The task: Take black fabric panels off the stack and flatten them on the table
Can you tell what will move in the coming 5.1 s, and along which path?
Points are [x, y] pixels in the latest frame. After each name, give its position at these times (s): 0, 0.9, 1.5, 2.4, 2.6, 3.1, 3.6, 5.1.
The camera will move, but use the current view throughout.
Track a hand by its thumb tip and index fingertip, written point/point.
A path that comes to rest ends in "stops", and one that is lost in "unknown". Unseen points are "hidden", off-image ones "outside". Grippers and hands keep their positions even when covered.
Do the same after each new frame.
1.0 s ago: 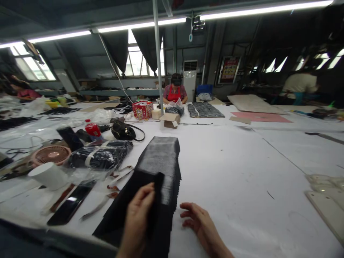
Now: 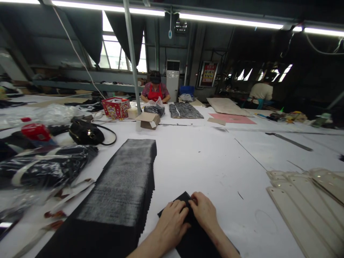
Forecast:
black fabric panel: [193, 237] [186, 217] [185, 218] [187, 235] [190, 239] [200, 252] outside [206, 257]
left hand: [189, 227]/[191, 214] [186, 210]/[189, 196] [185, 209]/[188, 195] [182, 205]/[187, 194] [183, 209]/[188, 195] [187, 212]/[195, 202] [190, 217]/[204, 213] [173, 198]/[186, 194]
right hand: [192, 201]/[190, 200] [190, 206]/[186, 196] [192, 205]/[185, 196] [194, 207]/[187, 199] [197, 212]/[189, 203] [208, 226]/[199, 215] [220, 243]/[210, 230] [233, 253]/[220, 241]

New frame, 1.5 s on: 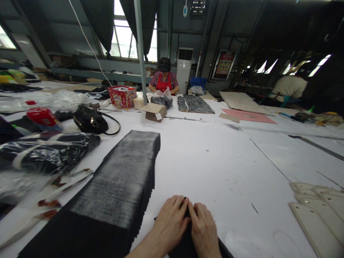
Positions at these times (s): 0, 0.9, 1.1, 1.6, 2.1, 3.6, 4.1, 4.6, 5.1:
black fabric panel: [187, 242] [185, 248] [186, 251] outside outside outside [191, 257] [219, 238] [260, 231]
black fabric panel: [78, 237] [78, 237] [78, 237] [78, 237] [78, 237] [78, 237] [78, 237] [78, 237] outside
left hand: [186, 218]/[191, 201] [183, 212]/[190, 201] [184, 217]/[191, 201] [188, 222]/[199, 211] [192, 230]/[209, 227] [174, 203]/[189, 199] [171, 203]/[188, 198] [161, 213]/[177, 192] outside
right hand: [195, 214]/[188, 202] [197, 217]/[189, 206] [200, 224]/[192, 212] [213, 244]/[203, 228] outside/[216, 250] outside outside [217, 254]/[211, 230] [211, 245]/[205, 225]

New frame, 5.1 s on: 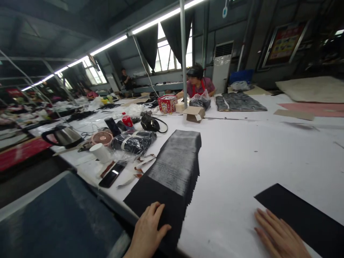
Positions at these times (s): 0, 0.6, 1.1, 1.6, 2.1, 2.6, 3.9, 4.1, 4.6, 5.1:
black fabric panel: [155, 204] [151, 203] [182, 210] [228, 219] [255, 248] [239, 230] [239, 227] [236, 225] [238, 235] [245, 246]
left hand: [165, 224]/[165, 208] [165, 203]/[168, 209] unknown
right hand: [261, 234]/[254, 216] [183, 218]/[177, 209] [183, 212]/[177, 206] [248, 203]/[232, 214] [248, 209]/[248, 211] [247, 211]/[241, 201] [246, 212]/[237, 199] [245, 212]/[237, 199] [247, 214]/[239, 200] [259, 230]/[247, 214]

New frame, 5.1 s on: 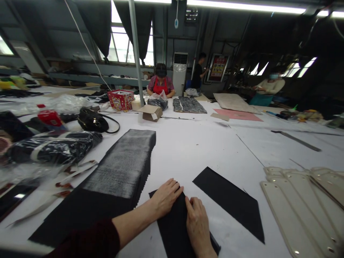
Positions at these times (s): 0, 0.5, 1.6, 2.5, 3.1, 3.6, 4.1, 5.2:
black fabric panel: [177, 227] [182, 235] [189, 249] [189, 248] [185, 245] [183, 230] [213, 209] [230, 197]
black fabric panel: [83, 214] [83, 214] [83, 214] [83, 214] [83, 214] [83, 214] hidden [85, 222]
left hand: [175, 199]/[185, 189] [179, 204]/[189, 196] [188, 223]/[206, 225] [191, 228]/[210, 231] [188, 222]/[197, 211] [176, 191]/[178, 187] [195, 190]/[194, 189] [109, 222]/[113, 217]
right hand: [192, 207]/[184, 197] [198, 219]/[191, 209] [220, 256]/[207, 238] outside/[226, 254] [200, 233]/[197, 217] [212, 247]/[211, 236] [235, 231]/[229, 216] [193, 209]/[192, 200]

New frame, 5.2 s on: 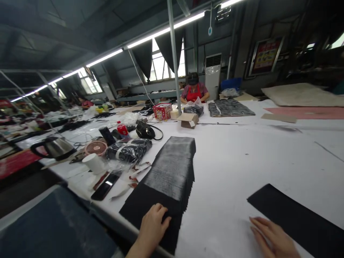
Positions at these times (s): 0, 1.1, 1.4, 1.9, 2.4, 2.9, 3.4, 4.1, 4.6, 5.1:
black fabric panel: [150, 211] [217, 239] [245, 251] [230, 239] [226, 228] [225, 227] [225, 228] [227, 237] [233, 248] [238, 257]
right hand: [252, 234]/[249, 223] [210, 199]/[200, 205] [245, 219]/[244, 228] [237, 211]/[230, 204] [235, 213]/[228, 200] [236, 214]/[227, 201] [236, 215]/[229, 201] [235, 215]/[227, 202] [248, 230]/[237, 215] [267, 253]/[251, 235]

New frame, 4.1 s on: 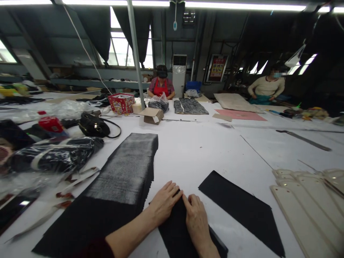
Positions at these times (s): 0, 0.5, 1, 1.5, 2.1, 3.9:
black fabric panel: [180, 231] [184, 240] [187, 247] [192, 254] [193, 253] [217, 215]
left hand: [177, 202]/[185, 192] [181, 209]/[189, 197] [185, 214]/[195, 206] [194, 225]/[205, 220] [197, 235]/[217, 233] [217, 187]/[208, 188]
right hand: [189, 205]/[182, 195] [198, 217]/[189, 206] [209, 233]/[199, 221] [221, 249]/[209, 238] outside [248, 240]/[240, 227]

